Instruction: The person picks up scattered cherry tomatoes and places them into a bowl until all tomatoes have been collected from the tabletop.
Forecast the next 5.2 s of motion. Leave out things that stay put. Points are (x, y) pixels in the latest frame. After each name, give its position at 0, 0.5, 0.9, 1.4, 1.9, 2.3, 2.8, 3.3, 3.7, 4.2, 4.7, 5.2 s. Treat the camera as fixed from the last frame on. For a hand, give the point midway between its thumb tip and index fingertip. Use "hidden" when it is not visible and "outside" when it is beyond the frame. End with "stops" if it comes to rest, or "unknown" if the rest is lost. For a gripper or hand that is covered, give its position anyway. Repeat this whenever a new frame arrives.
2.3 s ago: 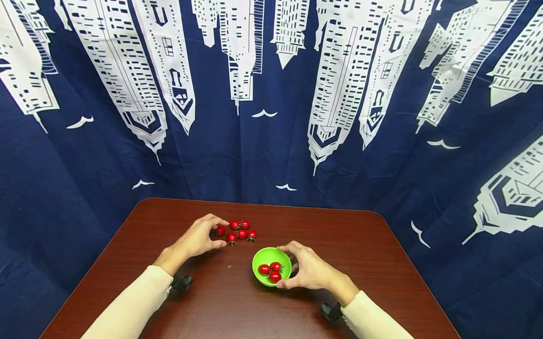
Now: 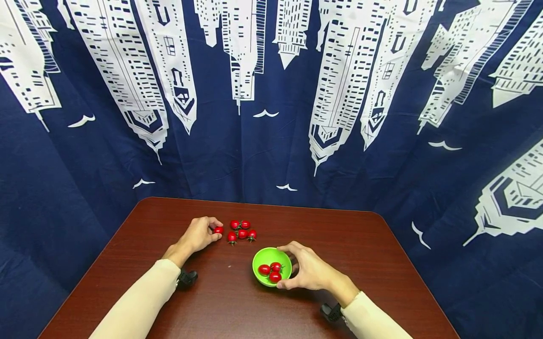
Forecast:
red cherry tomato: (219, 231) (217, 230) (216, 230) (221, 231) (231, 235) (241, 237) (255, 240) (265, 243) (267, 247) (269, 248) (269, 261) (269, 261)
left hand: (228, 230) (226, 231) (225, 231) (230, 232) (240, 236) (251, 239) (264, 242) (273, 245) (276, 249) (277, 250) (278, 248) (273, 245)

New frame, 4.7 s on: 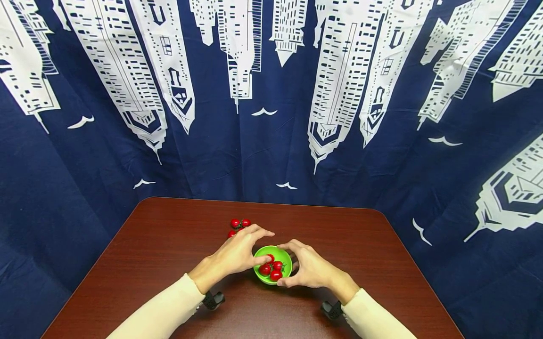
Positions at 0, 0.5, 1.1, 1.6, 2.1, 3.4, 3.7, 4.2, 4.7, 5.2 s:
left hand: (278, 246) (273, 244) (263, 239) (253, 237) (244, 236) (239, 238) (238, 239) (237, 240) (240, 235) (243, 237)

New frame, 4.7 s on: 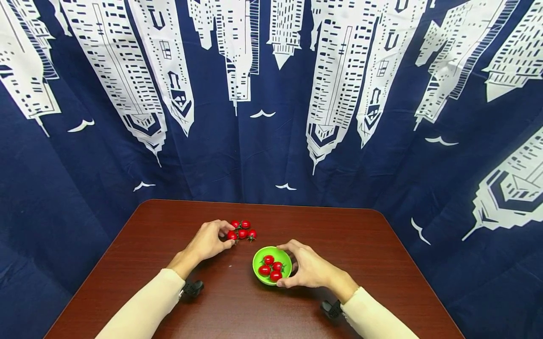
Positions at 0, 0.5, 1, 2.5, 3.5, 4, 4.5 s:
red cherry tomato: (232, 235) (235, 235) (239, 237) (267, 257) (262, 271) stops
left hand: (239, 236) (242, 238) (248, 241) (274, 261) (278, 261) (277, 259) (274, 254)

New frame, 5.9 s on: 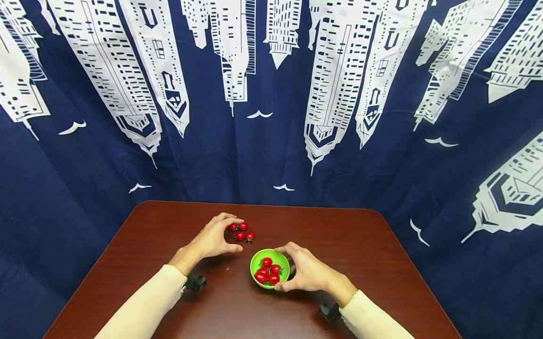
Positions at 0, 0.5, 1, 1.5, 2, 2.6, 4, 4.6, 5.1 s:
red cherry tomato: (232, 227) (232, 227) (232, 227) (231, 226) (230, 226) (226, 225) (246, 236) (255, 249) (257, 252)
left hand: (248, 234) (240, 226) (240, 223) (240, 227) (238, 227) (236, 226) (254, 239) (263, 252) (265, 255)

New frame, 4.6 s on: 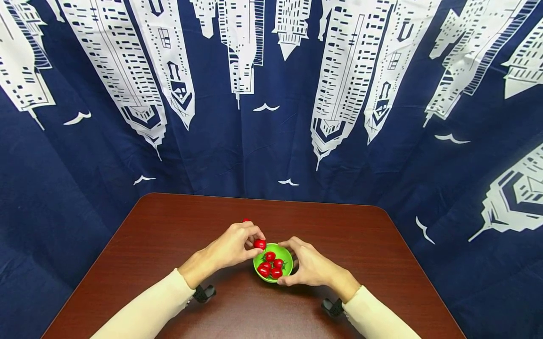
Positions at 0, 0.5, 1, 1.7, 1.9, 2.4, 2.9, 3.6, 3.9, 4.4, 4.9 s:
red cherry tomato: (260, 244) (262, 247) (268, 261) stops
left hand: (268, 247) (270, 250) (272, 249) (271, 244) (270, 241) (262, 233) (257, 230) (254, 234) (252, 235) stops

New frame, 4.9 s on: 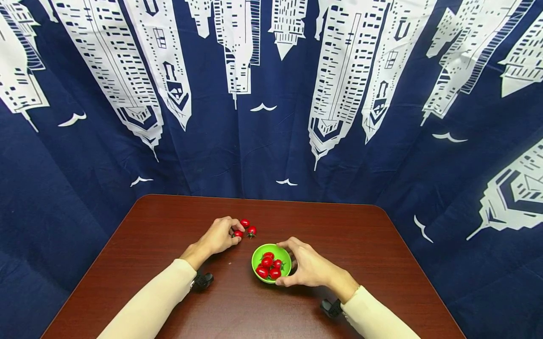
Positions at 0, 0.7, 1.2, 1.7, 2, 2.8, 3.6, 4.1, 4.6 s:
red cherry tomato: (238, 234) (237, 233) (240, 233) (243, 231) (246, 231) (263, 242) (276, 246) (278, 254) (278, 254)
left hand: (247, 235) (246, 234) (249, 234) (252, 232) (256, 233) (272, 244) (285, 249) (284, 244) (278, 241)

